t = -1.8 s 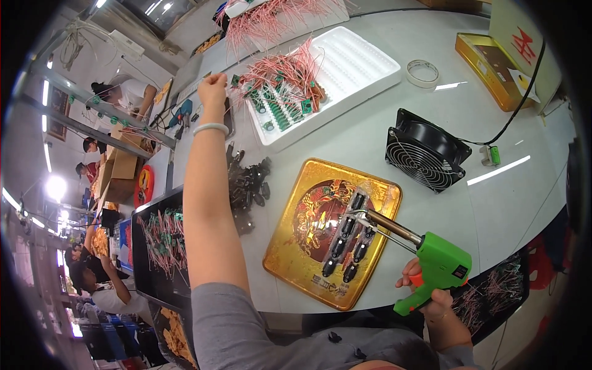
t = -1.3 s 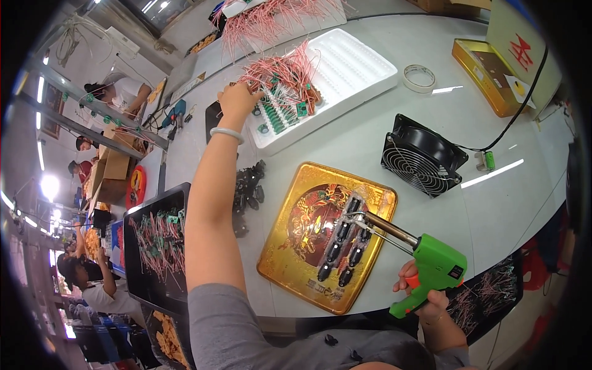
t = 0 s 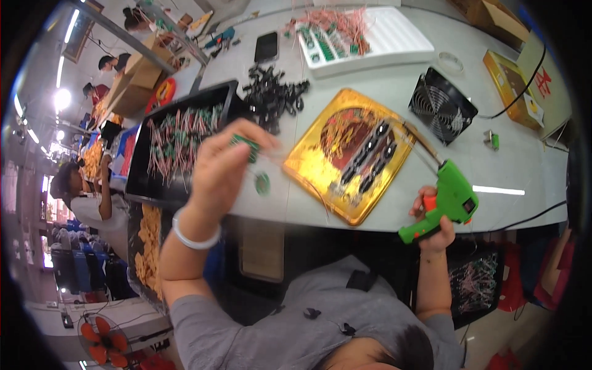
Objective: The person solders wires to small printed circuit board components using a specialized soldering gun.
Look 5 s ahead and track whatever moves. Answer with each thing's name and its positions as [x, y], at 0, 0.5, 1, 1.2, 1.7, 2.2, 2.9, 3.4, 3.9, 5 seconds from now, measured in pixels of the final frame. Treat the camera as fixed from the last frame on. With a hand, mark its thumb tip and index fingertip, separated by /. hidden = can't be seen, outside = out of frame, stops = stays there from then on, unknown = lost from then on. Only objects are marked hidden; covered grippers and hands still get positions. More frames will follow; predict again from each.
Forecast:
green soldering gun: [452, 188] [429, 222] [430, 242] [441, 239] [447, 238] [432, 236] [436, 237] [425, 216] [412, 206] [446, 191]
small green circuit board with red and white wires: [245, 148] [338, 233] [337, 235] [340, 242] [324, 243] [359, 255] [352, 247] hidden hidden [295, 167]
left hand: [241, 143]/[263, 149] [339, 240]/[337, 226] [339, 242]/[335, 222] [341, 246]/[337, 227] [315, 261]/[318, 236] [358, 261]/[350, 246] [358, 250]/[359, 242] [292, 167]/[286, 167] [308, 159]/[304, 157] [176, 138]/[208, 121]
right hand: [445, 219]/[426, 191] [383, 259]/[392, 217] [386, 269]/[396, 236] [395, 258]/[405, 230] [408, 269]/[413, 228] [367, 262]/[392, 224] [379, 248]/[391, 227] [389, 248]/[395, 208] [381, 241]/[383, 204] [414, 223]/[417, 190]

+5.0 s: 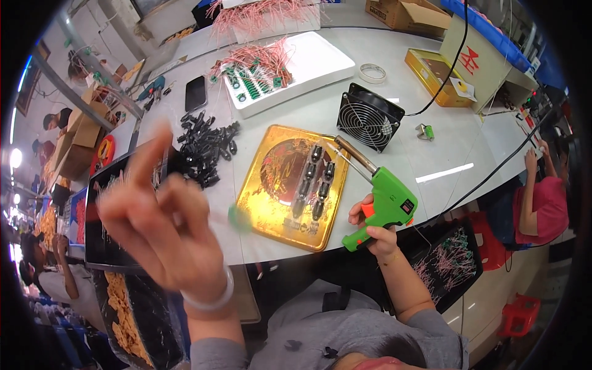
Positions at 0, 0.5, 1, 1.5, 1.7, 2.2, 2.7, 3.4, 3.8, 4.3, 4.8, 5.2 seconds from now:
green soldering gun: [391, 194] [392, 194] [389, 195] [408, 219] [415, 170] [393, 209] [386, 202] [392, 198] [397, 210] [403, 243] [398, 245] [397, 241]
small green circuit board with red and white wires: [239, 218] [241, 236] [284, 278] [266, 305] [222, 257] [273, 279] [263, 282] [263, 279] [275, 251] [289, 218] [289, 224] [290, 225]
left hand: [130, 211]/[154, 191] [206, 310]/[192, 306] [296, 296]/[295, 296] [254, 293]/[255, 291] [185, 247]/[189, 249] [271, 278]/[270, 280] [247, 256]/[251, 259] [263, 263]/[263, 266] [296, 218]/[290, 218] [305, 213]/[299, 216] [303, 217]/[297, 218] [303, 217]/[298, 219]
right hand: [368, 232]/[363, 202] [368, 228]/[366, 198] [366, 229]/[360, 205] [374, 253]/[373, 214] [386, 226]/[383, 184] [375, 249]/[368, 217] [374, 243]/[361, 212] [377, 237]/[366, 206] [382, 248]/[371, 217] [391, 272]/[384, 248] [387, 270]/[379, 257] [386, 266]/[379, 259]

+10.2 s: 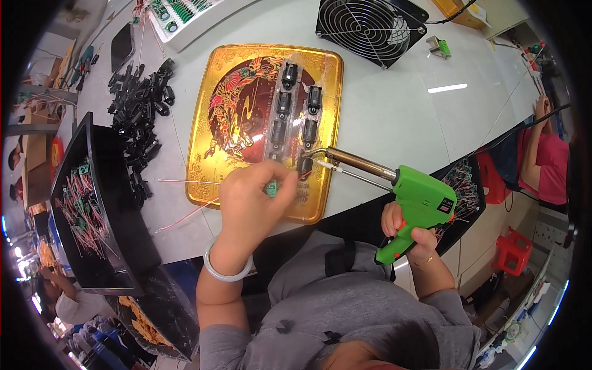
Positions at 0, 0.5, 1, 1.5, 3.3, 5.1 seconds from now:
green soldering gun: [420, 196] [419, 196] [407, 214] [435, 200] [422, 199] [427, 185]
right hand: [417, 231]/[397, 226] [411, 230]/[395, 226] [386, 241]/[378, 225] [419, 239]/[398, 199] [433, 236]/[395, 227] [443, 223]/[391, 201]

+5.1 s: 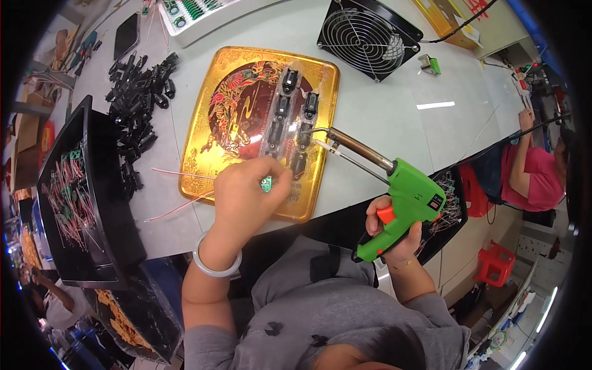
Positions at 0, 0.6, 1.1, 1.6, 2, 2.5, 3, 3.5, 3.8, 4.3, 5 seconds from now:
green soldering gun: [413, 190] [418, 186] [425, 187] [426, 181] [384, 147] [369, 184] [422, 195] [430, 200] [421, 212] [413, 205] [408, 203]
small green circuit board with red and white wires: [266, 184] [266, 184] [267, 183] [255, 175] [253, 177] [250, 180] [250, 196] [223, 201] [259, 185] stops
left hand: [283, 174]/[275, 176] [286, 174]/[278, 178] [286, 174]/[277, 178] [282, 183]/[279, 175] [278, 194]/[279, 188] [279, 203]/[283, 196] [286, 202]/[284, 203] stops
right hand: [427, 226]/[377, 205] [432, 223]/[380, 197] [438, 224]/[391, 195] [443, 216]/[391, 193] [417, 187]/[346, 169] [386, 232]/[323, 203] [433, 232]/[383, 210] [441, 232]/[396, 213] [433, 240]/[390, 227] [429, 231]/[389, 232] [425, 228]/[387, 232]

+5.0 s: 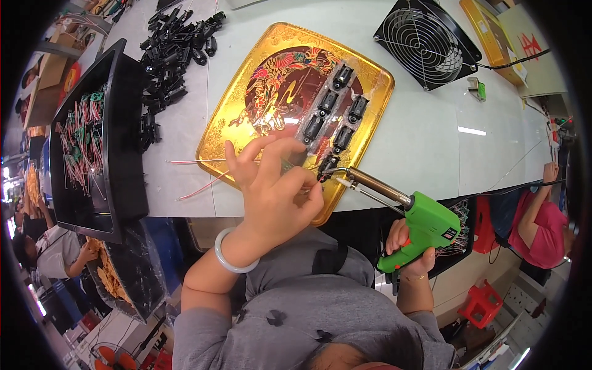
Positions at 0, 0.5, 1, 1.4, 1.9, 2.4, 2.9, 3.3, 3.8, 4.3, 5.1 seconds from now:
green soldering gun: [429, 221] [426, 228] [422, 232] [419, 236] [415, 241] [416, 241] [424, 238] [433, 229] [518, 207] [485, 123] [475, 117]
small green circuit board with red and white wires: [288, 165] [287, 166] [286, 166] [284, 165] [285, 166] [284, 164] [283, 162] [284, 159] [275, 165] stops
right hand: [439, 250]/[400, 244] [427, 258]/[395, 248] [419, 265]/[389, 247] [412, 270]/[390, 250] [405, 272]/[380, 248] [406, 270]/[384, 253] [425, 273]/[389, 239] [438, 270]/[401, 235] [482, 222]/[485, 194] [478, 147]/[484, 117] [405, 229]/[405, 217]

